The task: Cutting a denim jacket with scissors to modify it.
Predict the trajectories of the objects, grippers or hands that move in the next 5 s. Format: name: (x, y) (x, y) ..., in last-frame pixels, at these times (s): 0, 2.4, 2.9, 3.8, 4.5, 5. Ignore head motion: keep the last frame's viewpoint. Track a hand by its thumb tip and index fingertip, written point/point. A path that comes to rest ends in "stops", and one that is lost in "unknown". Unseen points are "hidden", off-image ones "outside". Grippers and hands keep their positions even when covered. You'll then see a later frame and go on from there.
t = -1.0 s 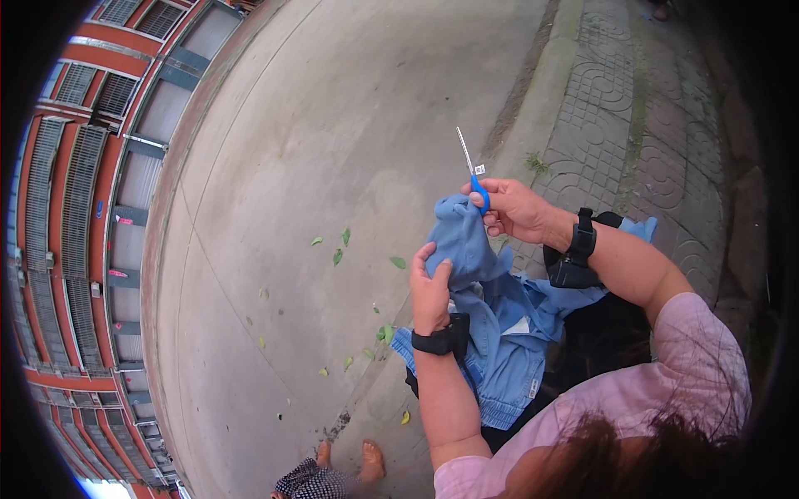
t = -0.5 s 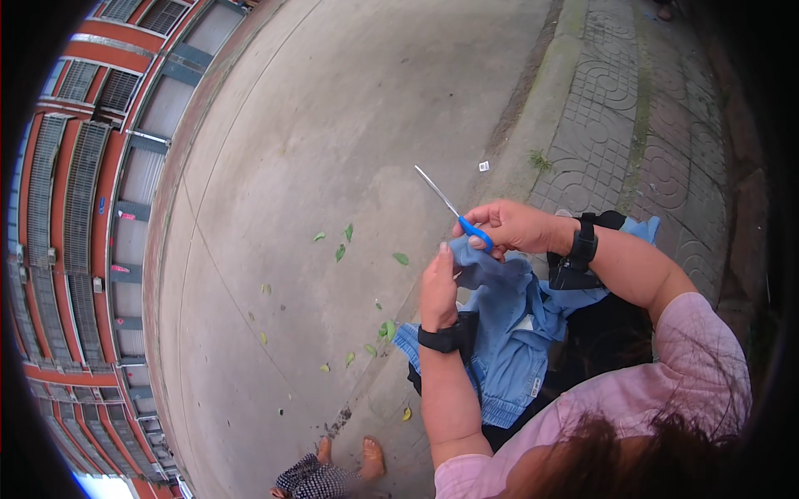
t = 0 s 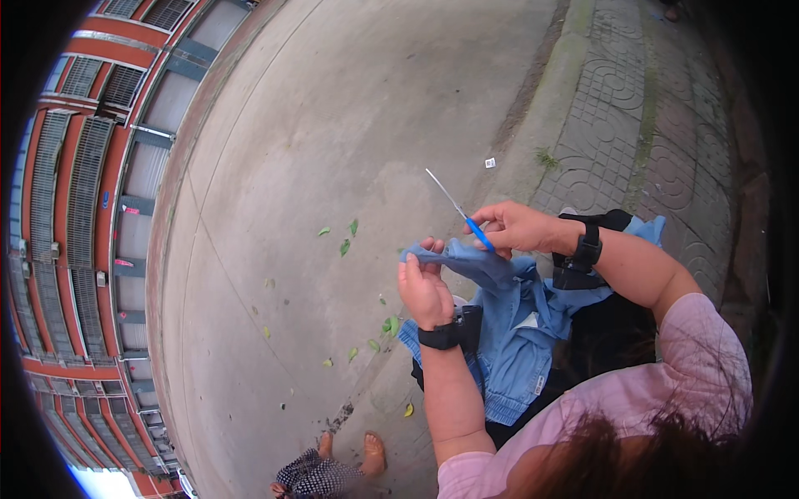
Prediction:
blue-handled scissors: (467, 218) (471, 200) (466, 205) (471, 195) (469, 195) (475, 188)
left hand: (410, 256)/(417, 243) (437, 268)/(404, 230) (449, 248)/(439, 229) (437, 252)/(429, 241) (474, 250)/(468, 238) (449, 247)/(457, 245)
right hand: (479, 243)/(468, 234) (475, 224)/(468, 218) (473, 230)/(464, 224) (475, 219)/(467, 214) (473, 217)/(464, 214) (475, 212)/(468, 207)

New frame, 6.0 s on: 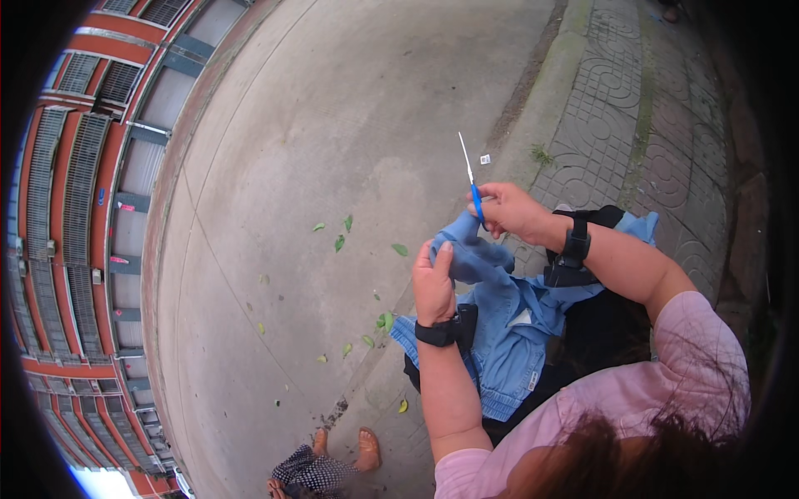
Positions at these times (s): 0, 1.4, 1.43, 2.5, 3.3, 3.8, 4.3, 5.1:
blue-handled scissors: (473, 186) (461, 258) (461, 258) (460, 258) (458, 230) (461, 259) stops
left hand: (446, 243)/(449, 237) (412, 247)/(418, 246) (413, 247)/(418, 247) (415, 248)/(419, 248) (428, 247)/(433, 246) (411, 250)/(415, 247) (410, 250)/(415, 246) (418, 249)/(419, 247)
right hand: (471, 210)/(468, 203) (480, 272)/(475, 281) (480, 272)/(475, 281) (478, 273)/(474, 280) (474, 244)/(466, 253) (480, 273)/(474, 281) (478, 267)/(473, 276) (477, 273)/(485, 280)

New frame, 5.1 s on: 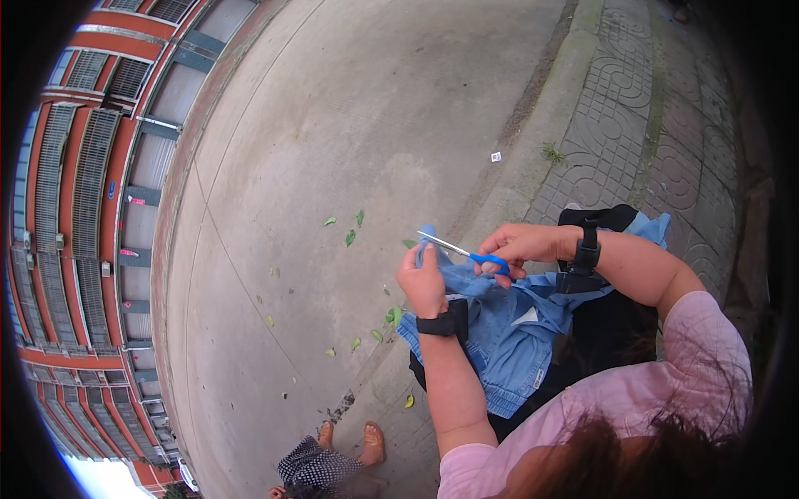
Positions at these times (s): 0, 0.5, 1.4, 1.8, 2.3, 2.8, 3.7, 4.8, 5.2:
right hand: (485, 269)/(493, 276) (486, 263)/(481, 271) (487, 253)/(480, 268) (486, 263)/(480, 272) (488, 265)/(481, 274) (487, 264)/(483, 276) (484, 269)/(490, 276) (483, 267)/(478, 272) (488, 279)/(479, 277)

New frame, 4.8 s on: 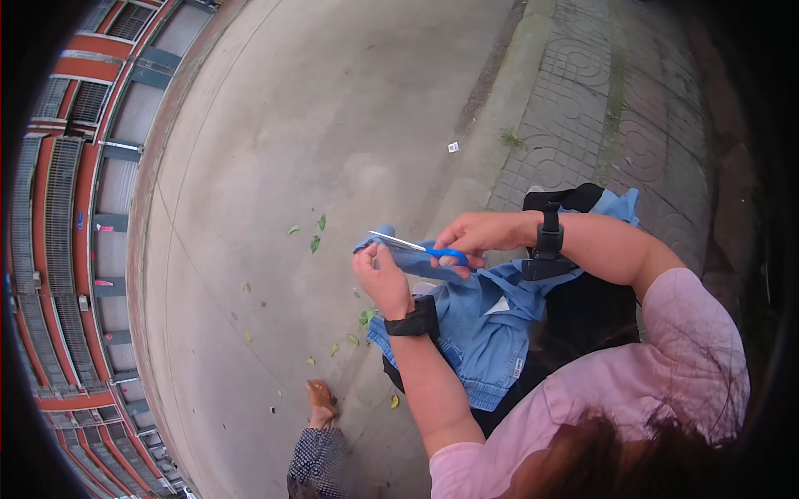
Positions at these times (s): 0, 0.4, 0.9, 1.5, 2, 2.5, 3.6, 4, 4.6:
right hand: (444, 262)/(439, 267) (451, 274)/(442, 273) (453, 271)/(441, 270) (464, 274)/(445, 256) (449, 269)/(436, 267) (458, 273)/(438, 269) (450, 274)/(438, 274) (454, 277)/(442, 275) (456, 280)/(444, 277)

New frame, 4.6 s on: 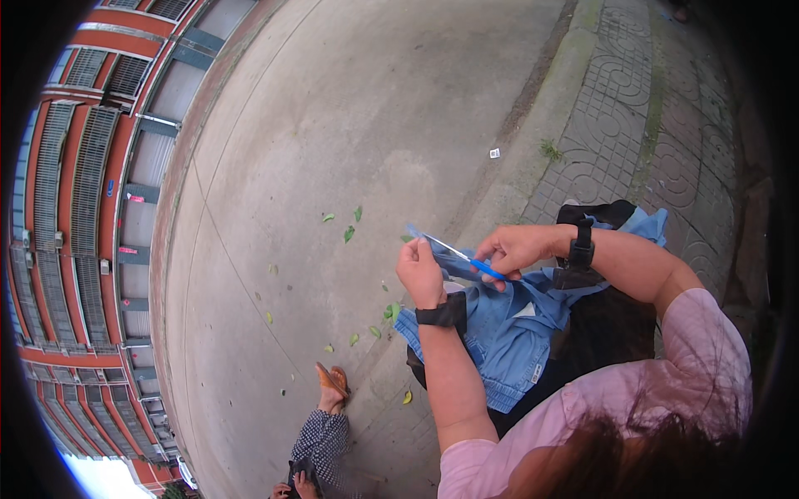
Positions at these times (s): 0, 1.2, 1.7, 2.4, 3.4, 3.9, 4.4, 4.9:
blue-handled scissors: (469, 259) (469, 261) (467, 243) (466, 253) (466, 254) (471, 262) (470, 268) (468, 267)
right hand: (490, 280)/(478, 276) (489, 280)/(489, 282) (482, 262)/(473, 260) (483, 274)/(483, 274) (484, 275)/(477, 272) (492, 282)/(491, 282) (491, 288)/(494, 289) (492, 286)/(496, 286)

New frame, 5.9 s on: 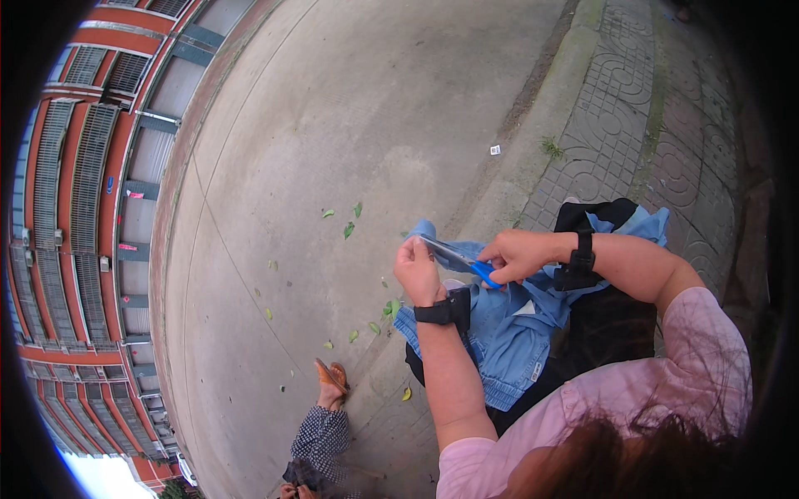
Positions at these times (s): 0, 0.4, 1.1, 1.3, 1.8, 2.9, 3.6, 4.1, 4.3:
right hand: (495, 280)/(495, 280) (498, 277)/(476, 268) (495, 275)/(483, 272) (493, 275)/(494, 279) (494, 278)/(491, 283) (487, 283)/(493, 285) (491, 280)/(489, 282) (492, 277)/(490, 278) (497, 272)/(493, 277)

